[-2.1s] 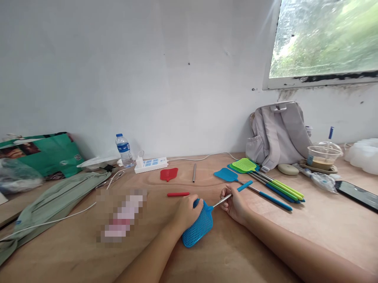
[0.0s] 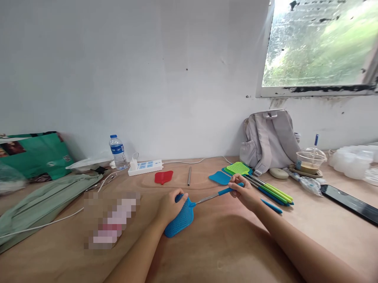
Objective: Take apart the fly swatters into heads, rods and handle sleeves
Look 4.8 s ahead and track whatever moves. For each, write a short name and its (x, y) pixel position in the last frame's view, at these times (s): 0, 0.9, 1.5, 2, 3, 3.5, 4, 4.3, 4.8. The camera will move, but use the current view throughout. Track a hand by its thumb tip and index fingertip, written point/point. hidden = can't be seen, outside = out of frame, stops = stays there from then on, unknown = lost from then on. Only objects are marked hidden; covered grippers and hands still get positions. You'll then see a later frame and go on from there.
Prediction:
blue swatter head: (181, 218) (223, 174) (221, 175) stops
metal rod with blue handle: (219, 193) (256, 172) (252, 191) stops
red handle sleeve: (172, 198) (172, 198) (172, 198) (176, 198) (177, 193) (185, 195) (191, 199) (192, 198) (211, 208)
silver metal rod: (189, 175) (189, 175) (189, 175) (189, 175) (197, 199) (209, 189) (225, 201) (225, 200) (231, 204)
left hand: (187, 194)/(186, 201) (161, 192)/(164, 188) (163, 196)/(166, 194) (169, 201)/(175, 196) (176, 197)/(182, 195) (179, 199)/(187, 196) (183, 202)/(192, 197) (185, 204)/(194, 198) (202, 206)/(201, 195)
right hand: (229, 186)/(233, 186) (266, 167)/(272, 173) (265, 184)/(260, 182) (217, 207)/(211, 206) (209, 208)/(202, 204) (213, 194)/(211, 193) (211, 203)/(214, 202) (218, 195)/(213, 200) (216, 191)/(207, 197)

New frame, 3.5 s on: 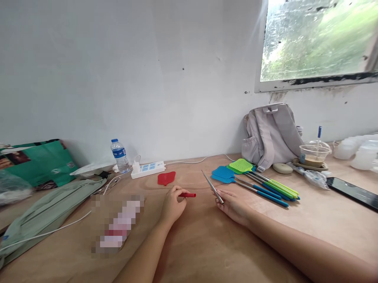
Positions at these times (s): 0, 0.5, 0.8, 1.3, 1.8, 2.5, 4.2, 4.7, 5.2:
red swatter head: (167, 178) (167, 178) (167, 178) (167, 178) (167, 178) (172, 180) hidden (174, 183) (177, 182)
red handle sleeve: (187, 195) (192, 198) (192, 198) (205, 204) (210, 204) (237, 208) (219, 207) stops
silver metal rod: (212, 187) (229, 198) (229, 197) (234, 201) (235, 199) (247, 184) (201, 198) stops
left hand: (183, 198)/(190, 195) (187, 201)/(196, 196) (189, 203)/(198, 197) (206, 204)/(204, 193) (213, 204)/(207, 199) (169, 187)/(168, 186) unknown
right hand: (216, 192)/(214, 191) (214, 201)/(217, 200) (222, 193)/(216, 198) (219, 189)/(211, 196) (217, 194)/(208, 193) (236, 178)/(234, 190) (216, 211)/(213, 207) (217, 212)/(212, 208) (216, 209)/(213, 210)

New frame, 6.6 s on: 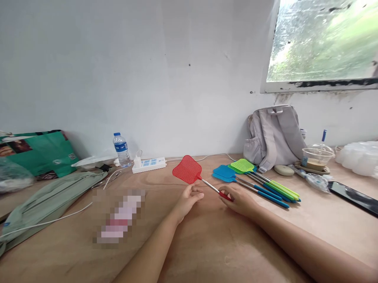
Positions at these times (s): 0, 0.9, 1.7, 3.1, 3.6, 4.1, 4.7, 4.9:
red swatter head: (187, 169) (232, 167) (232, 167) (232, 167) (232, 167) (225, 156) (231, 162) (233, 161)
red handle sleeve: (226, 197) (273, 190) (273, 190) hidden hidden hidden (203, 194) (210, 196)
silver metal rod: (210, 186) (250, 177) (250, 177) (250, 177) (244, 177) (240, 167) (215, 180) (221, 181)
left hand: (202, 194)/(200, 185) (195, 201)/(194, 204) (198, 200)/(198, 202) (191, 198)/(191, 205) unknown
right hand: (223, 196)/(219, 193) (216, 202)/(216, 204) (204, 200)/(205, 204) (247, 184)/(245, 182) (246, 183)/(245, 186) (243, 174)/(236, 173) (217, 171)/(217, 178) (221, 167)/(223, 177)

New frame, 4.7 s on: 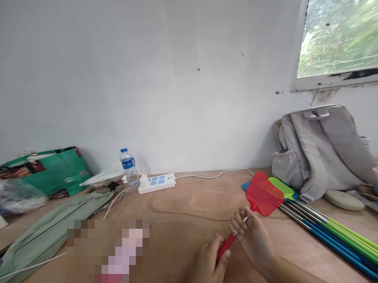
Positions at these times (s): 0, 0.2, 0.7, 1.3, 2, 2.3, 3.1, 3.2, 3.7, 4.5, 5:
red swatter head: (264, 193) (266, 190) (267, 184) (252, 170) (200, 199) (203, 192) (177, 196) (172, 199) stops
red handle sleeve: (225, 247) (236, 249) (238, 248) (223, 252) (225, 278) (225, 278) (217, 277) (216, 277) (212, 276) (196, 248) (196, 247)
silver metal rod: (242, 222) (250, 221) (251, 215) (273, 223) (257, 260) (266, 257) (264, 250) (264, 249) (239, 226) (215, 206) (214, 205)
left hand: (229, 250)/(229, 250) (240, 254)/(240, 260) (233, 239)/(243, 266) (221, 254)/(226, 256) (205, 196)/(204, 196) (199, 182)/(200, 185) (182, 201)/(174, 192) (202, 218)/(196, 203) (212, 276)/(217, 270) (192, 257)/(205, 254) (194, 255)/(207, 252)
right hand: (243, 208)/(244, 218) (248, 199)/(252, 215) (251, 191)/(254, 206) (254, 184)/(264, 191) (222, 225)/(232, 240) (227, 216)/(234, 231) (244, 219)/(240, 208) (244, 219)/(239, 206) (236, 224)/(225, 204) (212, 190)/(209, 187) (209, 188)/(205, 189)

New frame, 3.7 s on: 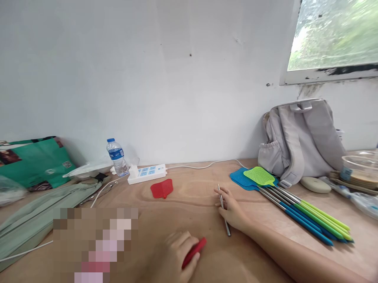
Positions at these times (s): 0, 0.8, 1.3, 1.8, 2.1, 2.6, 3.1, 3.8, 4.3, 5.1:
red handle sleeve: (194, 252) (179, 228) (179, 226) (179, 226) (179, 226) (176, 228) (177, 242) outside stops
silver metal rod: (224, 210) (203, 194) (202, 193) (197, 189) stops
green swatter head: (259, 175) (259, 175) (259, 175) (259, 175) (259, 175) (259, 175) (259, 175) (257, 179) (356, 173) (338, 262)
green handle sleeve: (324, 215) (324, 215) (324, 215) (324, 215) (324, 215) (324, 215) (324, 215) (293, 221) (258, 227) outside
silver metal rod: (288, 193) (288, 193) (288, 193) (288, 193) (288, 193) (288, 193) (288, 193) (286, 194) (291, 202) (268, 265)
left hand: (196, 253)/(201, 248) (179, 238)/(191, 235) (181, 236)/(193, 233) (182, 237)/(195, 231) (181, 239)/(195, 230) (180, 242)/(192, 229) (181, 231)/(189, 225) (177, 226)/(183, 225) (222, 263)/(221, 237) (242, 282)/outside
right hand: (222, 209)/(212, 191) (201, 179)/(198, 176) (198, 178)/(195, 178) (197, 177)/(195, 178) (196, 177)/(194, 177) (200, 178)/(197, 177) (260, 207)/(253, 203) (288, 200)/(291, 201) (272, 204)/(276, 204) (237, 260)/(260, 276)

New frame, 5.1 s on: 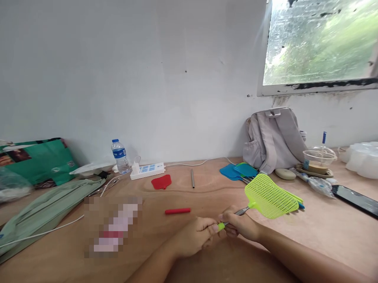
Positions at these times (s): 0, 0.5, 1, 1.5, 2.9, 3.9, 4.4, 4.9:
green swatter head: (270, 197) (298, 193) (286, 191) (282, 186) (225, 164) (203, 226) (204, 225) (166, 208)
green handle sleeve: (220, 227) (186, 208) (187, 218) (184, 215) (179, 213) (169, 214) stops
silver metal rod: (238, 214) (253, 189) (242, 201) (242, 202) (250, 212) (243, 209) (250, 204) (265, 181)
left hand: (221, 225)/(221, 241) (191, 211)/(195, 210) (182, 219)/(193, 217) (181, 217)/(189, 213) (182, 213)/(186, 200) (200, 230)/(197, 237) (201, 230)/(199, 238) (165, 202)/(167, 197)
right hand: (220, 217)/(235, 226) (248, 186)/(259, 196) (238, 197)/(248, 206) (238, 199)/(246, 205) (237, 184)/(232, 188) (225, 222)/(221, 225) (230, 218)/(229, 222) (254, 184)/(252, 184)

